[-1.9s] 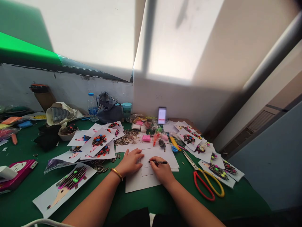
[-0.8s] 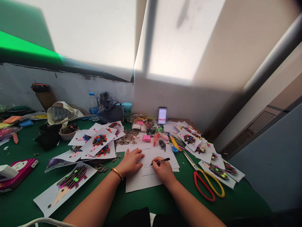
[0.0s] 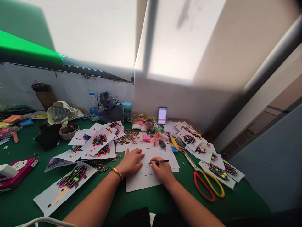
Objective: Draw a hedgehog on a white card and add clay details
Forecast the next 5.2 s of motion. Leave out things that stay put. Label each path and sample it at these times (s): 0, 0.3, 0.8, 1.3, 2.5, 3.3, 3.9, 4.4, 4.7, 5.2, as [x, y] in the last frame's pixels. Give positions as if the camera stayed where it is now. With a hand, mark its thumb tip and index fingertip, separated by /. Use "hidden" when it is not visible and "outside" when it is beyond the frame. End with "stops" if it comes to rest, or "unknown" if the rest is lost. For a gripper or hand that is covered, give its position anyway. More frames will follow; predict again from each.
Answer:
black pen: [159, 162] [159, 162] [164, 161] [160, 162] [170, 161] [163, 165] [170, 160] stops
left hand: [141, 165]/[145, 156] [141, 165]/[145, 156] [141, 165]/[145, 156] [144, 172]/[145, 156] stops
right hand: [153, 161]/[150, 162] [153, 162]/[150, 163] [158, 157]/[155, 154] [153, 161]/[150, 160] [165, 160]/[161, 162] [156, 164]/[153, 165] [165, 160]/[161, 163] [166, 159]/[162, 161] [166, 159]/[162, 162] [166, 158]/[162, 159]

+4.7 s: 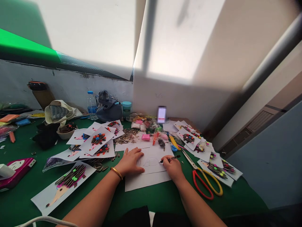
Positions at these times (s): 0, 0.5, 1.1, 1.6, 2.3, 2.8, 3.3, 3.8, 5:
black pen: [170, 159] [172, 159] [164, 164] [164, 164] [164, 164] [164, 164] [165, 164] [165, 163] [167, 162]
right hand: [165, 158]/[161, 161] [165, 157]/[161, 158] [158, 163]/[155, 164] [158, 163]/[155, 166] [158, 162]/[155, 164] [158, 163]/[155, 166] [159, 162]/[155, 166] [159, 163]/[155, 165] [162, 162]/[158, 165]

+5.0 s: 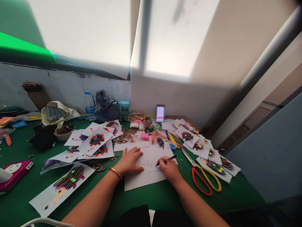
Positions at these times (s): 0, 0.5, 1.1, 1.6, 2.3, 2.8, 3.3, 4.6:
black pen: [166, 161] [167, 160] [167, 160] [165, 161] [157, 163] [157, 162] [164, 158] [160, 158]
right hand: [161, 161]/[157, 164] [161, 160]/[158, 163] [162, 160]/[158, 163] [158, 158]/[156, 157] [151, 162]/[148, 163] [151, 162]/[148, 163] [158, 156]/[155, 156] [155, 157]/[152, 159]

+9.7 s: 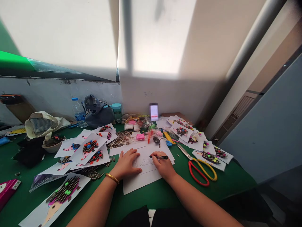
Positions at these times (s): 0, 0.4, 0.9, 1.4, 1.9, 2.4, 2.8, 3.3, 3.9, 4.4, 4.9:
right hand: [154, 156]/[151, 156] [154, 156]/[151, 156] [154, 156]/[151, 157] [154, 157]/[151, 159] [157, 157]/[153, 160] [156, 158]/[153, 161] [156, 159]/[153, 162] [157, 158]/[154, 161] [157, 157]/[154, 160] [157, 156]/[154, 158] [157, 156]/[153, 156]

